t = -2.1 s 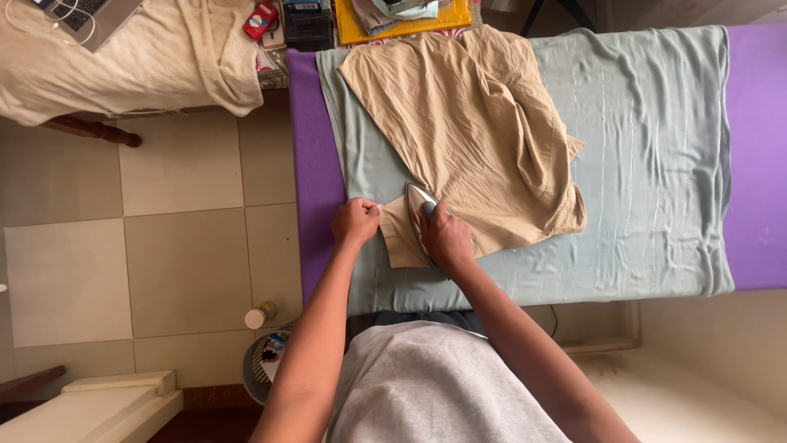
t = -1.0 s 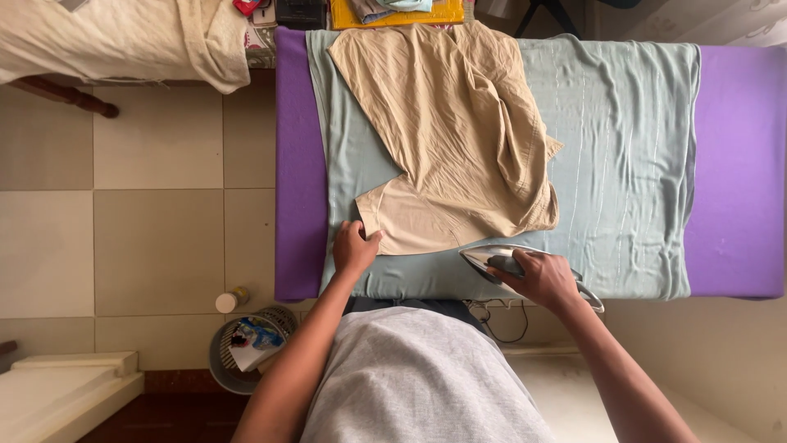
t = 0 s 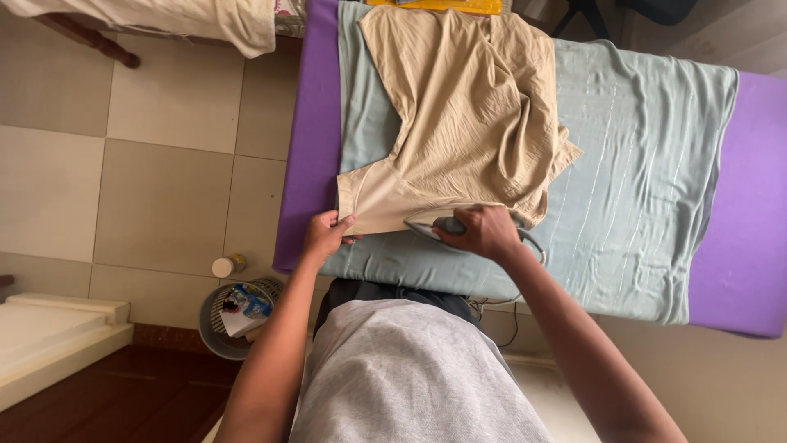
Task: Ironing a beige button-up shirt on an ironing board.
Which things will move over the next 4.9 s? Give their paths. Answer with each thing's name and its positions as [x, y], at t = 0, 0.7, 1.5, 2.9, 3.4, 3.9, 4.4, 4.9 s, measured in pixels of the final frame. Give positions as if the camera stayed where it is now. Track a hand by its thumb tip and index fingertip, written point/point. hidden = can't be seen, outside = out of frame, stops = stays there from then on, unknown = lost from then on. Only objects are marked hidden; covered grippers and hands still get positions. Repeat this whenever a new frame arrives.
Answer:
steel clothes iron: [457, 230] [482, 173] [462, 217] [461, 232] [441, 231] [415, 231] [446, 231] [472, 234]
beige button-up shirt: [465, 123] [449, 120] [440, 128] stops
left hand: [354, 216]/[355, 217] [341, 219]/[343, 222] [321, 212]/[325, 218] [323, 195]/[322, 201] stops
right hand: [436, 233]/[467, 230] [468, 173]/[490, 170] [442, 235]/[460, 222] [440, 242]/[467, 240] [419, 239]/[443, 227] [395, 241]/[418, 230] [429, 243]/[451, 237] [453, 249]/[468, 240]

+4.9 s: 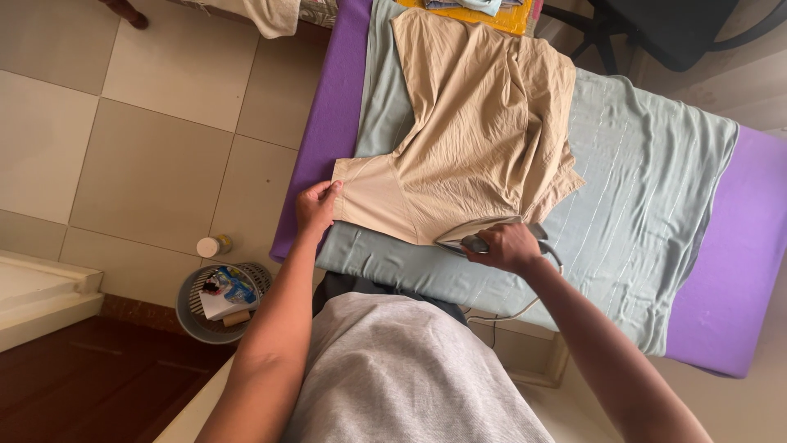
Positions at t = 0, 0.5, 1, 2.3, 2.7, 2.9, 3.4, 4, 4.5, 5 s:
steel clothes iron: [486, 241] [459, 250] [477, 242] [392, 207] [390, 218] [400, 212] [392, 201] [389, 203] [391, 184] [385, 203]
left hand: [340, 182]/[340, 186] [340, 180]/[341, 186] [340, 181]/[340, 186] [334, 208]/[336, 214] [334, 191]/[330, 201] [341, 160]/[334, 164] [352, 148]/[339, 155] [353, 149]/[342, 157] [346, 144]/[337, 153] [346, 145]/[337, 155]
right hand: [465, 254]/[480, 246] [436, 263]/[455, 258] [464, 236]/[486, 239] [374, 204]/[400, 203] [371, 221]/[396, 222] [389, 208]/[411, 216] [383, 194]/[404, 204] [379, 201]/[400, 211] [381, 172]/[402, 184] [373, 201]/[395, 205]

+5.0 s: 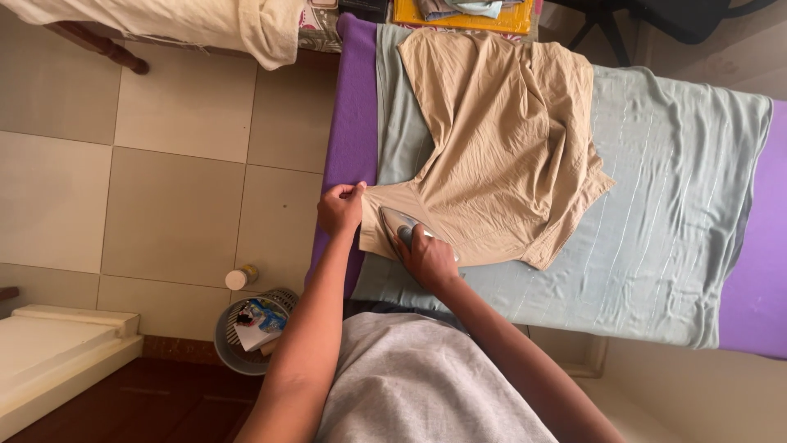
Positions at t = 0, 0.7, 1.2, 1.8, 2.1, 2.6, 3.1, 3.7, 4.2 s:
steel clothes iron: [409, 237] [414, 261] [409, 252] [405, 229] [413, 250] [407, 242] [407, 246] [404, 265] [412, 240]
left hand: [363, 184]/[355, 193] [363, 194]/[356, 202] [361, 253]/[357, 256] [358, 254]/[359, 257] [359, 223]/[359, 230] [365, 198]/[363, 204] stops
right hand: [398, 238]/[420, 238] [396, 271]/[417, 262] [392, 258]/[415, 252] [395, 228]/[416, 229] [398, 251]/[423, 253] [391, 245]/[416, 250] [394, 246]/[417, 247] [387, 276]/[406, 266] [395, 245]/[420, 247]

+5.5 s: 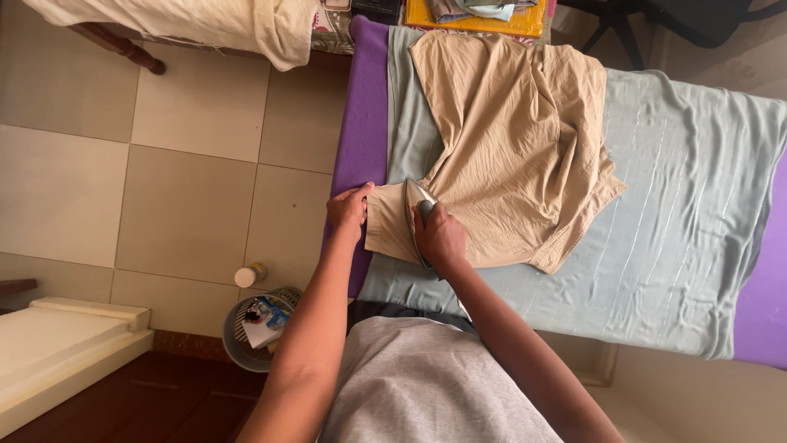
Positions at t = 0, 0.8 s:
steel clothes iron: [425, 219] [439, 234]
right hand: [412, 211]/[435, 219] [426, 232]/[449, 237]

